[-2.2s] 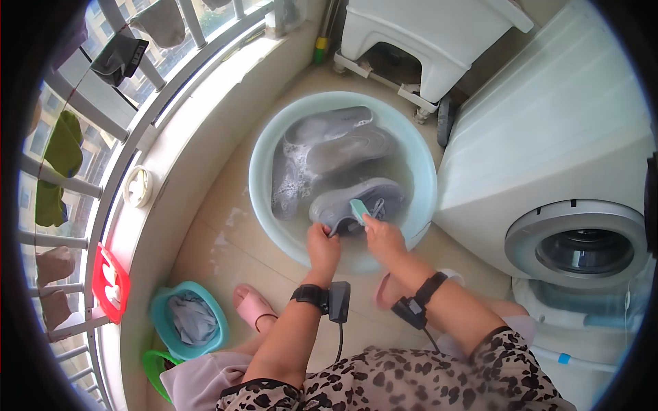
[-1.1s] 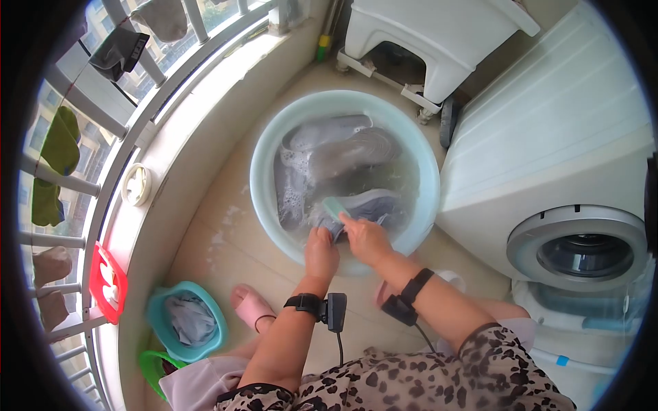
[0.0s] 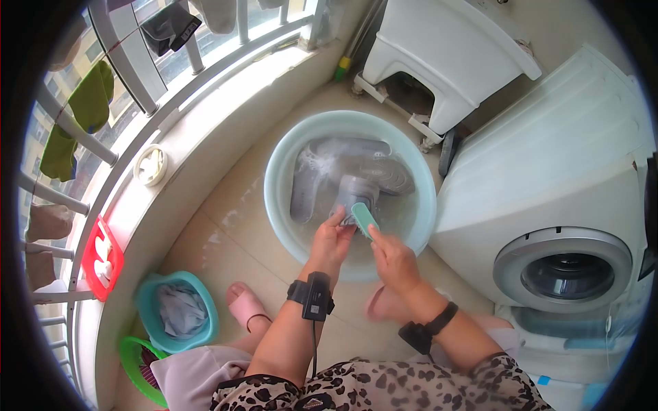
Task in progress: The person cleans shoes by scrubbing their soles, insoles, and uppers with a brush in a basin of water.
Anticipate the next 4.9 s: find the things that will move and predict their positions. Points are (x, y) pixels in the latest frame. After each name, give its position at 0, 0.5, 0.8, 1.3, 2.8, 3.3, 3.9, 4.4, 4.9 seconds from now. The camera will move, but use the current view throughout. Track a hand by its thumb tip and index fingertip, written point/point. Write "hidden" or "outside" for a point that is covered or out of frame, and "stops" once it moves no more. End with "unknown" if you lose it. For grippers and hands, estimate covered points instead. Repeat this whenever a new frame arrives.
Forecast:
gray sneaker: (355, 198) (373, 216) (371, 229) (353, 218) (352, 234) (352, 231) stops
mint green scrub brush: (365, 221) (371, 199) (380, 217) (420, 237) hidden hidden (476, 274) (384, 238) (376, 228)
left hand: (341, 209)/(344, 210) (369, 227)/(369, 219) (363, 233)/(365, 226) (342, 212)/(348, 211) (338, 233)/(341, 231) (341, 236)/(339, 230) (346, 224)/(351, 223) (337, 215)/(349, 215) (344, 219)/(353, 218)
right hand: (376, 247)/(372, 227) (381, 229)/(376, 209) (392, 251)/(388, 230) (436, 250)/(430, 239) (432, 284)/(433, 282) (423, 280)/(419, 282) (493, 283)/(481, 279) (415, 260)/(407, 244) (392, 256)/(384, 239)

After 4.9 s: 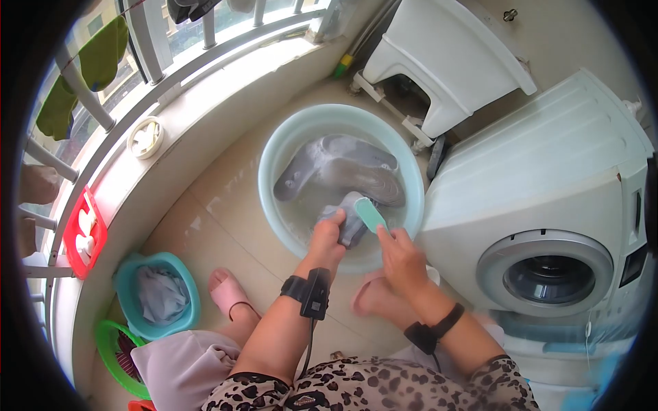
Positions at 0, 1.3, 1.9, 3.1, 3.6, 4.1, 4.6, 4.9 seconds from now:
gray sneaker: (347, 218) (322, 208) (346, 210) (331, 236) (337, 229) (338, 229) (344, 228) (355, 232)
mint green scrub brush: (372, 218) (345, 205) (337, 227) (353, 234) (389, 223) (317, 242) (328, 242) (331, 236)
left hand: (338, 208)/(346, 208) (303, 206)/(318, 204) (319, 209)/(333, 210) (314, 220)/(319, 223) (314, 211)/(333, 220) (318, 227)/(324, 224) (332, 225)/(337, 223) (324, 219)/(347, 220)
right hand: (386, 246)/(380, 229) (350, 237)/(354, 217) (349, 261)/(343, 237) (358, 241)/(357, 231) (398, 248)/(397, 234) (481, 319)/(487, 304) (461, 332)/(466, 315) (337, 275)/(347, 245)

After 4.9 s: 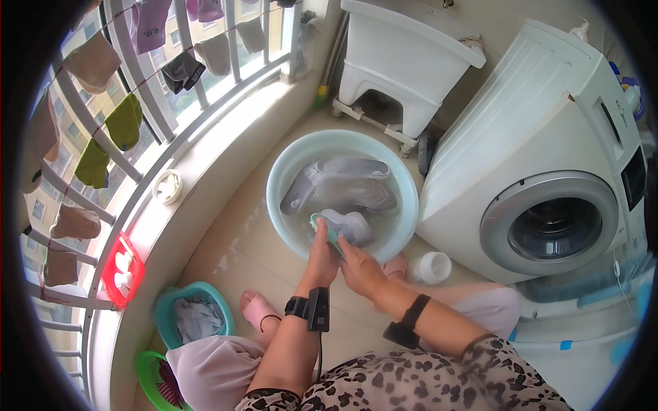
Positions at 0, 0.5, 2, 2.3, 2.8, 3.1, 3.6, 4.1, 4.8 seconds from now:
gray sneaker: (347, 226) (345, 238) (342, 241) (345, 243) (341, 244) (340, 236) (335, 236) (336, 230) (334, 219)
mint green scrub brush: (328, 233) (386, 249) (368, 244) (342, 230) (349, 232) (363, 244) (350, 240) (359, 207) (325, 199)
left hand: (318, 219)/(340, 219) (358, 247)/(357, 250) (346, 245)/(349, 247) (350, 247)/(352, 250) (346, 244)/(350, 247) (344, 237)/(358, 235) (336, 240)/(349, 236) (349, 220)/(359, 223) (321, 220)/(330, 216)
right hand: (340, 264)/(342, 238) (403, 269)/(399, 252) (387, 257)/(376, 248) (355, 236)/(350, 233) (363, 246)/(354, 234) (376, 265)/(367, 249) (360, 257)/(353, 242) (369, 226)/(363, 210) (341, 225)/(331, 209)

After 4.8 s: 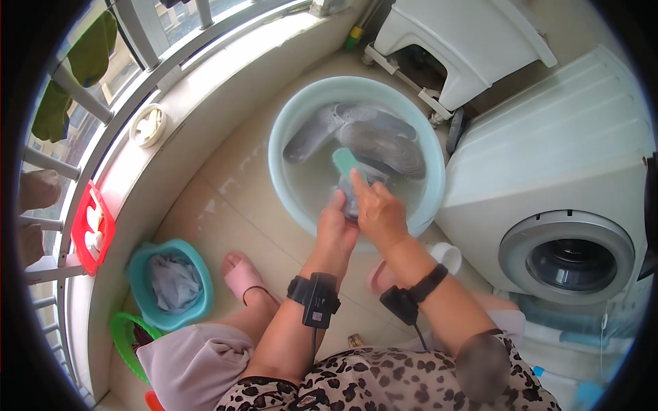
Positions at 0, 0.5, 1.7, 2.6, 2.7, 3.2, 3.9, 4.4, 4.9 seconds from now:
gray sneaker: (353, 191) (345, 183) (324, 190) (340, 204) (343, 204) (344, 213) (340, 213) (334, 214) (343, 214)
mint green scrub brush: (349, 166) (349, 196) (334, 179) (337, 203) (352, 187) (370, 214) (366, 203) (359, 203) (359, 202)
left hand: (336, 189)/(348, 186) (320, 185)/(333, 183) (303, 193)/(313, 188) (310, 214)/(315, 202) (316, 202)/(325, 195) (310, 197)/(324, 195) (307, 198)/(317, 194) (309, 198)/(321, 196) (310, 203)/(318, 202)
right hand: (363, 204)/(354, 181) (356, 223)/(353, 199) (341, 200)/(344, 184) (350, 226)/(350, 204) (358, 217)/(359, 195) (375, 227)/(372, 221) (370, 217)/(368, 215) (366, 219)/(361, 210) (373, 232)/(370, 230)

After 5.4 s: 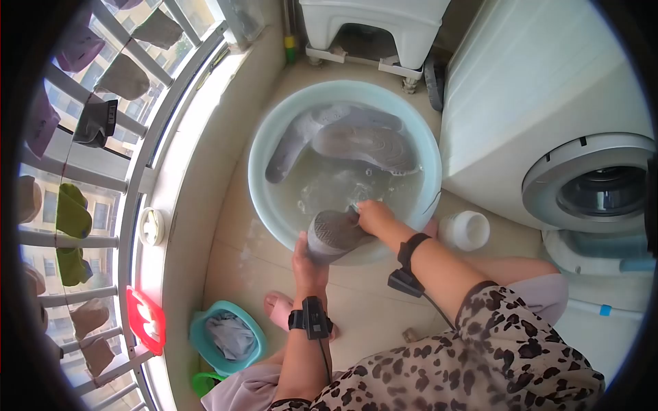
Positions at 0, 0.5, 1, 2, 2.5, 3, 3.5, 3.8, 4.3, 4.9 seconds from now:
gray sneaker: (336, 232) (336, 234) (328, 236) (346, 214) (328, 211) (322, 196) (322, 198) (317, 202) (314, 205) (329, 227)
mint green scrub brush: (356, 209) (357, 218) (333, 223) (328, 217) (366, 182) (314, 207) (321, 193) (331, 188) (358, 187) (352, 228)
left hand: (299, 235)/(313, 227) (302, 237)/(314, 228) (300, 232)/(311, 225) (322, 217)/(333, 210) (292, 221)/(304, 209) (300, 214)/(315, 199) (309, 210)/(326, 195) (299, 219)/(314, 204) (293, 209)/(304, 199) (350, 235)/(351, 243)
right hand: (360, 213)/(358, 209) (361, 231)/(355, 218) (350, 239)/(344, 221) (354, 237)/(335, 222) (375, 192)/(372, 182) (338, 228)/(326, 212) (340, 218)/(328, 199) (340, 211)/(339, 190) (374, 199)/(368, 195) (371, 233)/(366, 231)

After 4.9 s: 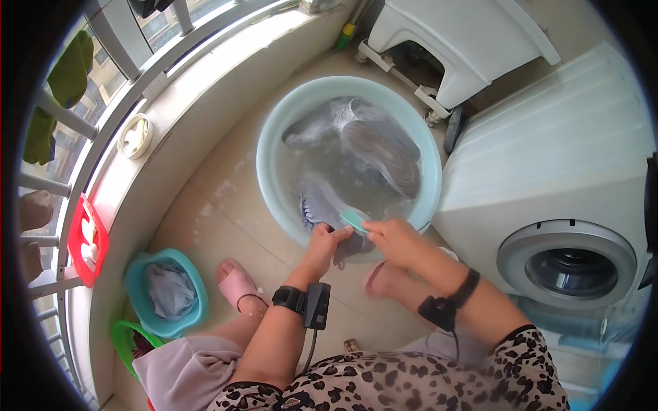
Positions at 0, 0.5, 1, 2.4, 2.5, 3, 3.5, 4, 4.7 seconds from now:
gray sneaker: (331, 213) (342, 224) (348, 215) (309, 191) (307, 191) (298, 203) (306, 220) (317, 215) (355, 234)
mint green scrub brush: (356, 222) (336, 189) (340, 160) (370, 197) (368, 187) (323, 194) (357, 194) (379, 197) (413, 264)
left hand: (350, 228)/(347, 237) (341, 229)/(344, 227) (343, 224)/(345, 220) (317, 194)/(322, 188) (316, 194)/(323, 191) (306, 194)/(329, 192) (332, 224)/(337, 217) (318, 220)/(324, 214) (348, 212)/(356, 213)
right hand: (374, 234)/(367, 230) (350, 197)/(349, 199) (346, 173)/(349, 166) (366, 208)/(368, 199) (369, 203)/(369, 194) (336, 216)/(331, 200) (359, 202)/(356, 193) (389, 211)/(385, 202) (435, 286)/(427, 267)

